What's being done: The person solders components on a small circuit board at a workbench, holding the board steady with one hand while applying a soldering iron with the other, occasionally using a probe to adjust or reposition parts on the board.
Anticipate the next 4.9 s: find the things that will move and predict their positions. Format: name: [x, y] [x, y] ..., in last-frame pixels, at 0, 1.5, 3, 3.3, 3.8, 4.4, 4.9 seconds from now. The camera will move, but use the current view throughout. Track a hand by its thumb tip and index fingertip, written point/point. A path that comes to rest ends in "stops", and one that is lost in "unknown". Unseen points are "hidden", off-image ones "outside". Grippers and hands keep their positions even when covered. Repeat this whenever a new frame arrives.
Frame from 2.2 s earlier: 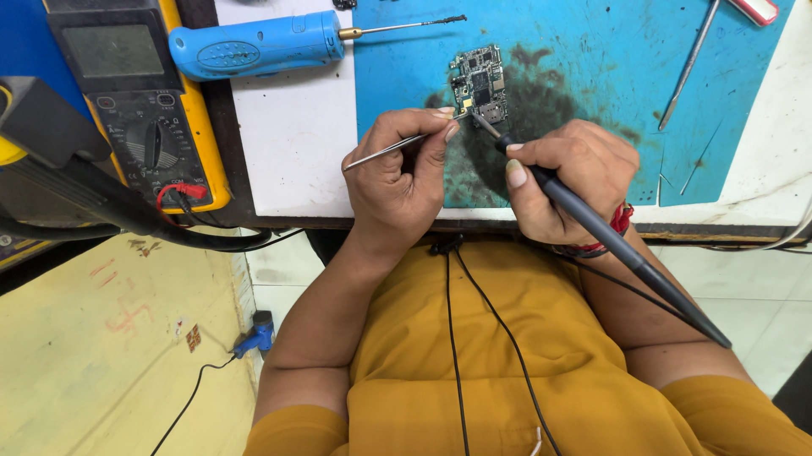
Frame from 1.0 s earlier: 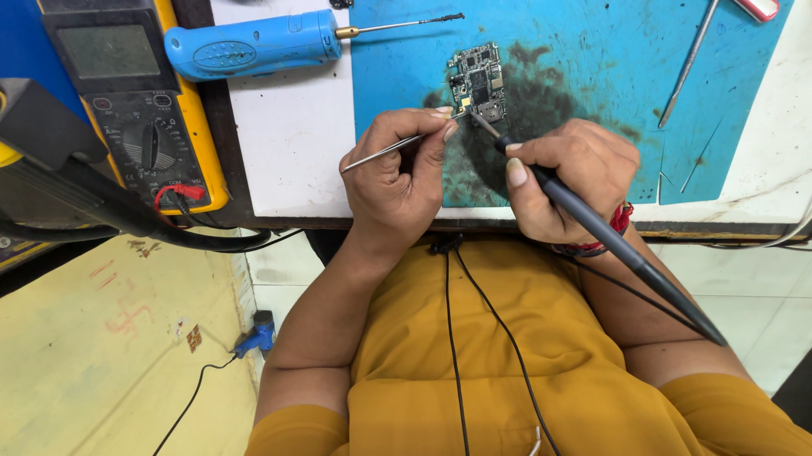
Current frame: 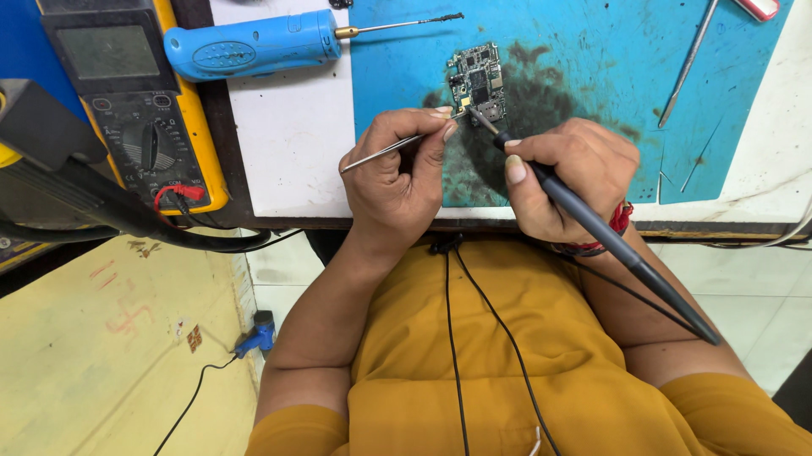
right hand: [515, 152]/[524, 150] [522, 150]/[537, 153] [522, 151]/[538, 159] [523, 150]/[538, 155] stops

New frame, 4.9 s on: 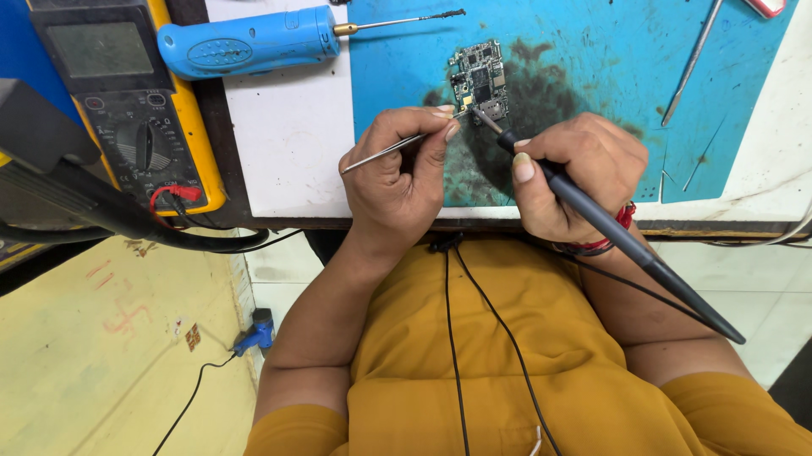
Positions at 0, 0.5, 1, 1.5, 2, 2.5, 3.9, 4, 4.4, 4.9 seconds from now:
dark grey soldering iron: [589, 209] [591, 209] [592, 212] [591, 214] [592, 216] [590, 216] [508, 123] [505, 113] [493, 114] [512, 126]
metal tweezers: [396, 146] [397, 146] [396, 145] [396, 145] [395, 145] [396, 144] [372, 122] [368, 119] [359, 111] [369, 117]
small green circuit board: [478, 80] [478, 80] [478, 80] [478, 80] [478, 80] [478, 80] [465, 71] [465, 69] [454, 79] [456, 87]
right hand: [520, 148]/[536, 151] [521, 148]/[536, 152] [522, 149]/[537, 154] [524, 150]/[538, 157] [523, 151]/[539, 158] [520, 150]/[536, 156] [465, 115]/[491, 55] [455, 113]/[494, 44] [479, 101]/[474, 50] [497, 95]/[497, 53]

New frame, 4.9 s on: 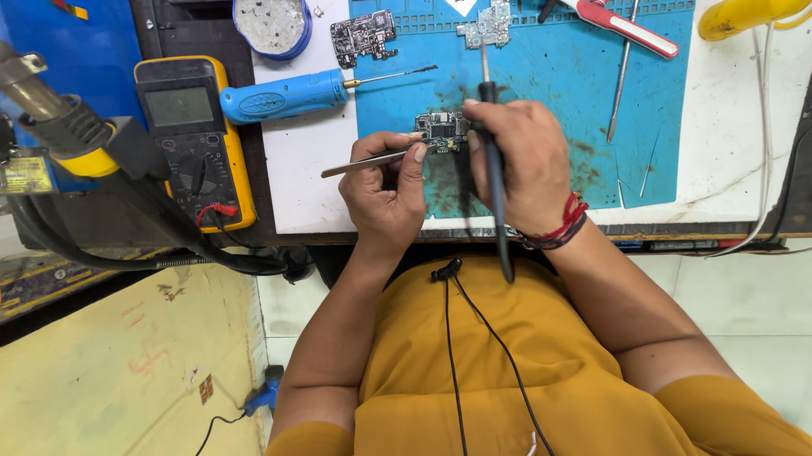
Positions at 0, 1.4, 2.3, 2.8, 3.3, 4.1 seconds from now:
dark grey soldering iron: [494, 160] [578, 206] [573, 207] [571, 206] [575, 205] [578, 206]
metal tweezers: [374, 161] [401, 179] stops
left hand: [420, 148]/[405, 141] [442, 163]/[434, 159] [441, 164]/[431, 160] [445, 164]/[439, 159] [443, 165]/[435, 159] [441, 164]/[432, 159]
right hand: [479, 137]/[473, 103] [514, 167]/[525, 174] stops

